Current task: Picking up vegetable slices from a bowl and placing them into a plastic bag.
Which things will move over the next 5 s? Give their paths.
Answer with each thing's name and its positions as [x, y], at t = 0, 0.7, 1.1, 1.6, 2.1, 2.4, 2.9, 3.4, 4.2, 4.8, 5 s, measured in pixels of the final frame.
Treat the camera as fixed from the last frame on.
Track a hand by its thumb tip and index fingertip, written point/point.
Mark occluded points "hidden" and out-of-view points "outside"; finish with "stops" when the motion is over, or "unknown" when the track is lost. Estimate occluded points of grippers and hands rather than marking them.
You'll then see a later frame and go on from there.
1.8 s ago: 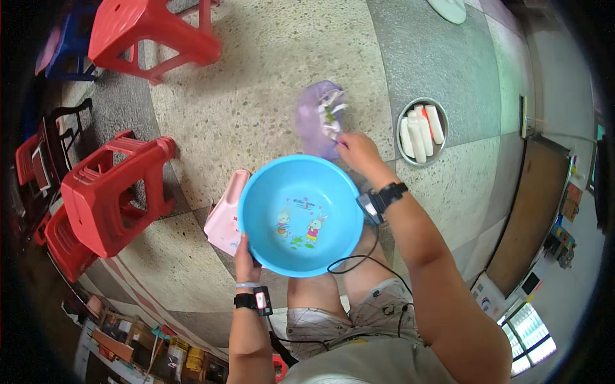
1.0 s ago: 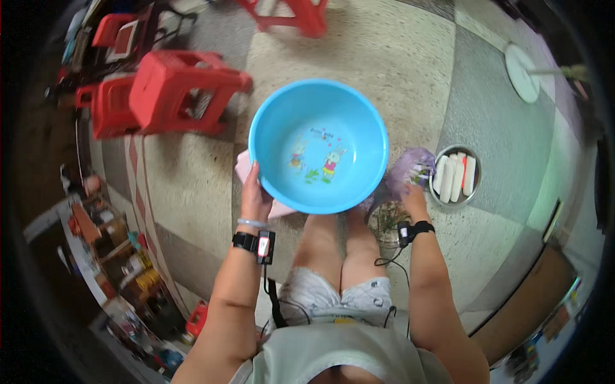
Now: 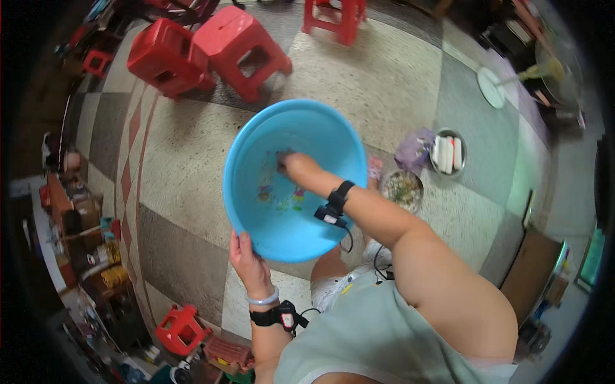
blue basin with rabbit print: [294, 180] [340, 187] [338, 168] [246, 250] [230, 335] [233, 341] [186, 314] [154, 324] [128, 319] [130, 325] [137, 330]
left hand: [244, 231]/[243, 219] [272, 216]/[279, 208] [286, 177]/[288, 176] [209, 274]/[210, 271] [223, 359]/[228, 356] [226, 355]/[229, 354] [195, 343]/[200, 338] [167, 345]/[166, 341] [134, 333]/[135, 331] [132, 335]/[135, 333] [138, 337]/[142, 335]
right hand: [285, 168]/[283, 162] [343, 186]/[340, 184] [444, 149]/[443, 146] [447, 144]/[445, 144] [324, 122]/[325, 118] [314, 88]/[315, 85] [175, 102]/[176, 98] [123, 170]/[123, 165] [89, 235]/[90, 233] [99, 226]/[98, 223] [101, 242]/[100, 239]

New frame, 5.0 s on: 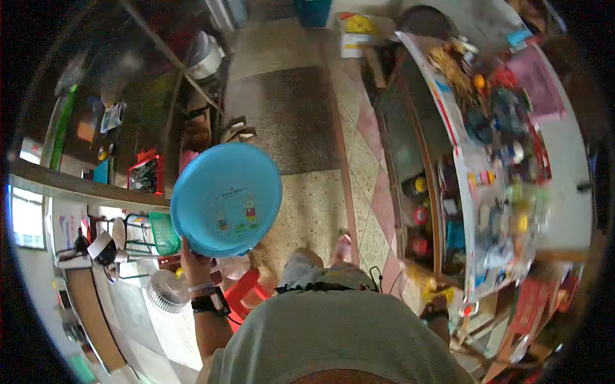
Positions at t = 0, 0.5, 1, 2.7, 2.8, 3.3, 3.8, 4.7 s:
blue basin with rabbit print: [226, 200] [207, 121] [243, 26] outside outside outside outside outside
left hand: [190, 233]/[195, 227] [176, 151]/[176, 151] [209, 34]/[212, 38] outside outside outside outside outside
right hand: [425, 294]/[427, 299] [407, 133]/[409, 137] [398, 97]/[401, 98] outside outside outside outside outside

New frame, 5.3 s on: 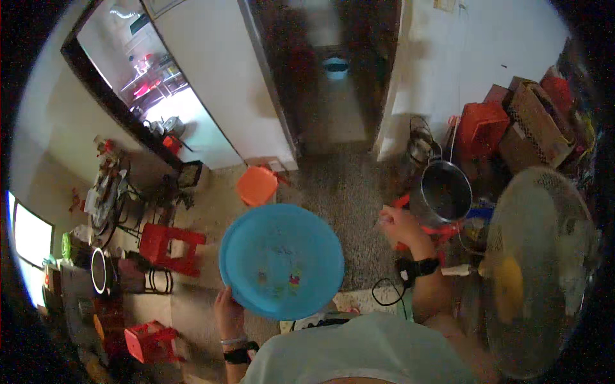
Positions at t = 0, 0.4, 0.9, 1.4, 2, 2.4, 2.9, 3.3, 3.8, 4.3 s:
blue basin with rabbit print: [282, 261] [305, 156] [322, 104] [326, 73] [328, 48] [334, 45] [344, 53] [346, 51] [335, 60] [338, 53]
left hand: [227, 287]/[232, 286] [263, 163]/[266, 168] [292, 108]/[294, 110] [304, 74]/[307, 77] [311, 50]/[313, 52] [316, 41]/[319, 43] [317, 44]/[317, 49] [316, 49]/[318, 52] [320, 54]/[318, 55] [327, 51]/[325, 52]
right hand: [383, 223]/[384, 215] [414, 153]/[416, 147] [439, 28]/[447, 22] [443, 17]/[450, 18] [362, 54]/[366, 55] [355, 54]/[353, 63] [353, 53]/[354, 57] [351, 52]/[358, 51] [344, 60]/[347, 56] [349, 57]/[350, 61]

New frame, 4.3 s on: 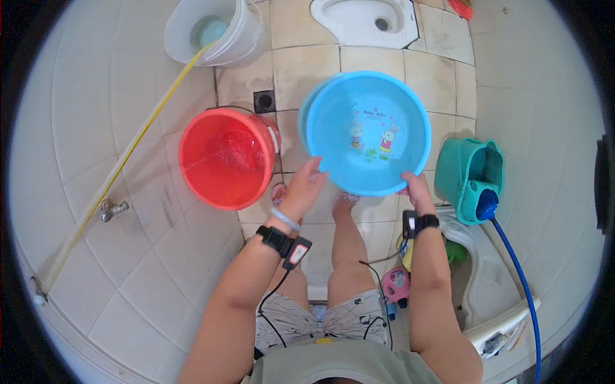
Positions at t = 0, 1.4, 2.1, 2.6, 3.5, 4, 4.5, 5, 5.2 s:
blue basin with rabbit print: [368, 133] [402, 112] [370, 128] [342, 166] [412, 116] [431, 102] [433, 105] [412, 114] [389, 128]
left hand: [326, 178]/[319, 160] [343, 117]/[336, 111] [320, 137]/[318, 134] [297, 168]/[297, 169] [318, 124]/[332, 120] [357, 107]/[362, 106] [362, 95]/[372, 96] [347, 101]/[359, 97] [346, 106]/[357, 104]
right hand: [402, 174]/[401, 167] [428, 173]/[427, 162] [370, 157]/[373, 151] [351, 135]/[350, 135] [442, 192]/[449, 178] [465, 190]/[475, 176] [471, 196]/[485, 183] [454, 193]/[480, 176] [457, 190]/[476, 166]

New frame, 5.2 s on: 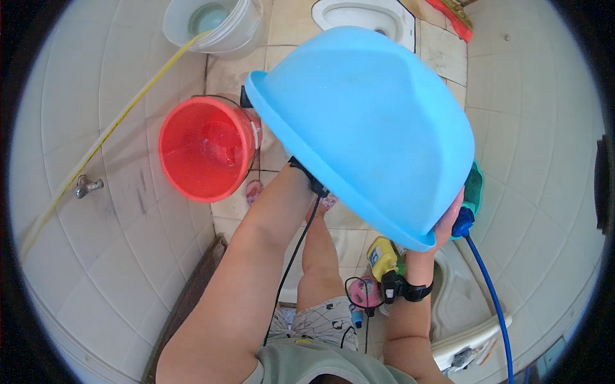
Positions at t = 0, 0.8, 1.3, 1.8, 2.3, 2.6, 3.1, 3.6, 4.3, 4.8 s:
blue basin with rabbit print: [370, 134] [331, 130] [342, 133] [324, 129] [303, 147] [297, 163] [308, 172] [319, 160] [370, 178] [402, 223]
left hand: [329, 110]/[340, 109] [277, 133]/[277, 135] [284, 140]/[282, 140] [271, 141]/[268, 137] [254, 153]/[255, 146] [252, 165]/[253, 158] [272, 172]/[274, 169] [284, 157]/[286, 145] [343, 221]/[332, 194] [119, 184]/[119, 184]
right hand: [433, 200]/[454, 179] [360, 153]/[373, 131] [378, 168]/[379, 161] [354, 171]/[353, 161] [318, 174]/[317, 161] [318, 175]/[318, 173] [287, 226]/[290, 212] [343, 180]/[342, 182] [421, 202]/[404, 188] [411, 228]/[412, 216]

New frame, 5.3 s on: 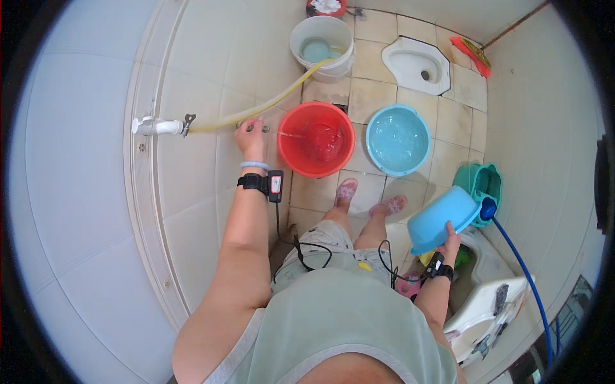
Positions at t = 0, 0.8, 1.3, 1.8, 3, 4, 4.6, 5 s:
blue basin with rabbit print: [443, 220] [430, 219] [428, 225] [426, 225] stops
right hand: [449, 222]/[449, 219] [431, 226]/[432, 222] [429, 232]/[430, 228] [427, 231]/[427, 228] stops

